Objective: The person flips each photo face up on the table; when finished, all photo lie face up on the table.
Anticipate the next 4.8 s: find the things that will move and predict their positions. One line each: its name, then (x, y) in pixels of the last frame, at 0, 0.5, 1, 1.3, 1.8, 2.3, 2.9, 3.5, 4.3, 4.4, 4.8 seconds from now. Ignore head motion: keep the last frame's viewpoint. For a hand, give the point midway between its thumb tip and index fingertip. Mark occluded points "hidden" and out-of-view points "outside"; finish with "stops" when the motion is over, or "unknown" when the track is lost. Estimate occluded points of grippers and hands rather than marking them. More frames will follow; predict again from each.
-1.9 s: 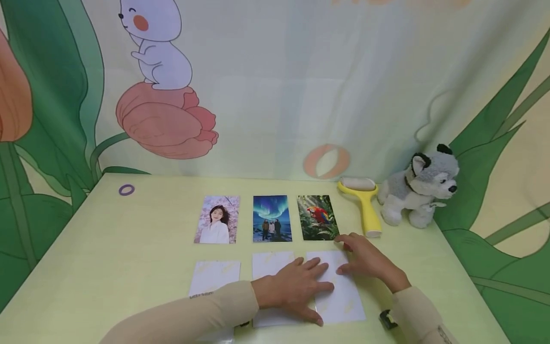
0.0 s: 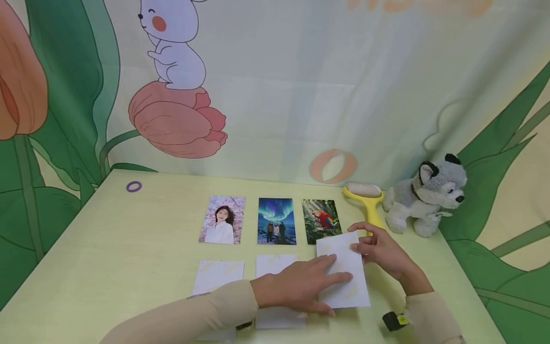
waterfall photo: (343, 271) (340, 251) (342, 238) (340, 235) (333, 235) (331, 227) (327, 217) (325, 214) (324, 220) (325, 222) (327, 228)
left hand: (338, 285) (341, 264) (335, 249) (332, 240) (328, 232) (323, 221) (320, 210) (316, 204) (312, 206) (311, 207) (311, 213)
right hand: (342, 234) (345, 218) (350, 209) (351, 206) (343, 204) (345, 207) (337, 214) (337, 212) (340, 214) (341, 214) (345, 215)

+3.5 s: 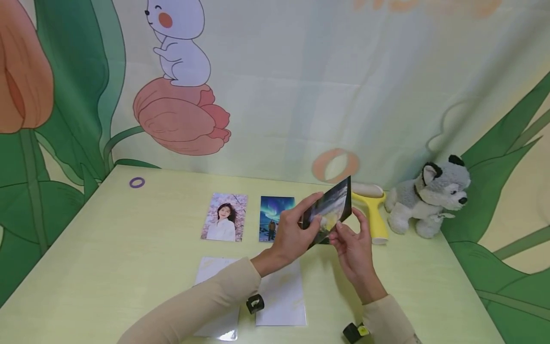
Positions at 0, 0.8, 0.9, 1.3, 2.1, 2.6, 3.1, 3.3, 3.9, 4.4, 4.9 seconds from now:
waterfall photo: (327, 213) (326, 219) (327, 221) (329, 227) (328, 227) (328, 244) (333, 262) (337, 268) (339, 287) stops
left hand: (318, 203) (315, 205) (314, 206) (313, 212) (311, 213) (313, 232) (318, 249) (320, 258) (323, 276) (326, 277) (327, 278)
right hand: (339, 212) (342, 213) (343, 214) (346, 215) (345, 216) (345, 227) (347, 237) (348, 241) (348, 255) (343, 254) (342, 256)

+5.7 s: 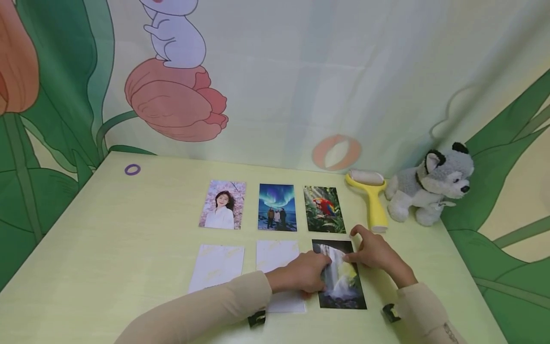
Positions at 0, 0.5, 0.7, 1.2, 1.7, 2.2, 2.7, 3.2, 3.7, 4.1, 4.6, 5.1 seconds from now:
potted monstera photo: (280, 276) (280, 276) (280, 276) (280, 276) (280, 276) (280, 276) (281, 276) (280, 275) (280, 274) (285, 260) (290, 244) (297, 228)
left hand: (324, 270) (304, 252) (292, 259) (276, 281) (272, 283) (271, 283) unknown
right hand: (342, 241) (336, 224) (322, 226) (296, 242) (288, 247) (286, 244) (287, 231) (287, 240) (288, 238) (293, 223) (300, 211) (306, 200)

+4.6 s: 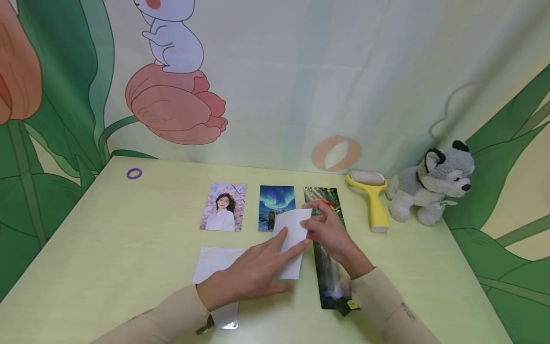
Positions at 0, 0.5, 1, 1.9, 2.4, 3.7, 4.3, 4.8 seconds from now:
potted monstera photo: (290, 245) (296, 229) (298, 216) (292, 213) (286, 220) (281, 264) (281, 275) (284, 275)
left hand: (299, 257) (298, 237) (291, 228) (283, 210) (276, 210) (268, 257) (269, 270) (273, 270)
right hand: (300, 212) (305, 201) (306, 201) (300, 204) (305, 209) (297, 234) (292, 243) (292, 245)

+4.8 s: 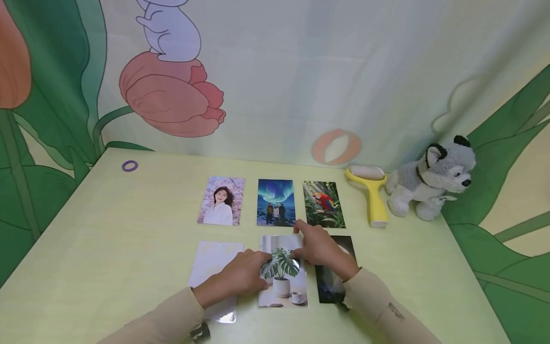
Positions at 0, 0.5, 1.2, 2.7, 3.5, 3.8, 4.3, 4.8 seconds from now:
sunlit jungle plant photo: (214, 281) (214, 281) (214, 281) (213, 278) (213, 276) (213, 275) (214, 272) (221, 253)
left hand: (271, 265) (267, 264) (224, 249) (217, 280) (217, 277) unknown
right hand: (291, 240) (290, 239) (254, 234) (231, 239) (231, 236) (231, 238) (233, 233) (238, 216)

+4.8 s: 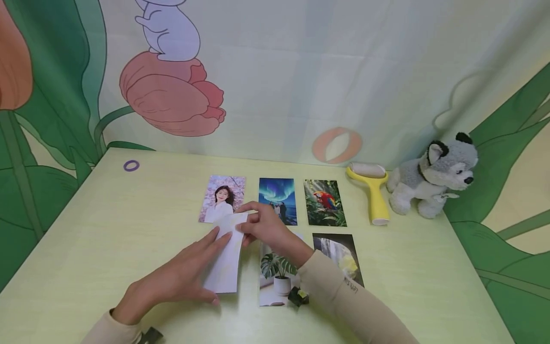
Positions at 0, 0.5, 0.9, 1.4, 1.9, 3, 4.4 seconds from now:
sunlit jungle plant photo: (223, 252) (230, 232) (233, 228) (235, 222) (235, 215) (235, 198) (222, 218)
left hand: (230, 259) (243, 248) (241, 237) (241, 231) (237, 223) (237, 198) (207, 208)
right hand: (239, 215) (246, 199) (250, 196) (252, 190) (256, 184) (252, 188) (252, 198)

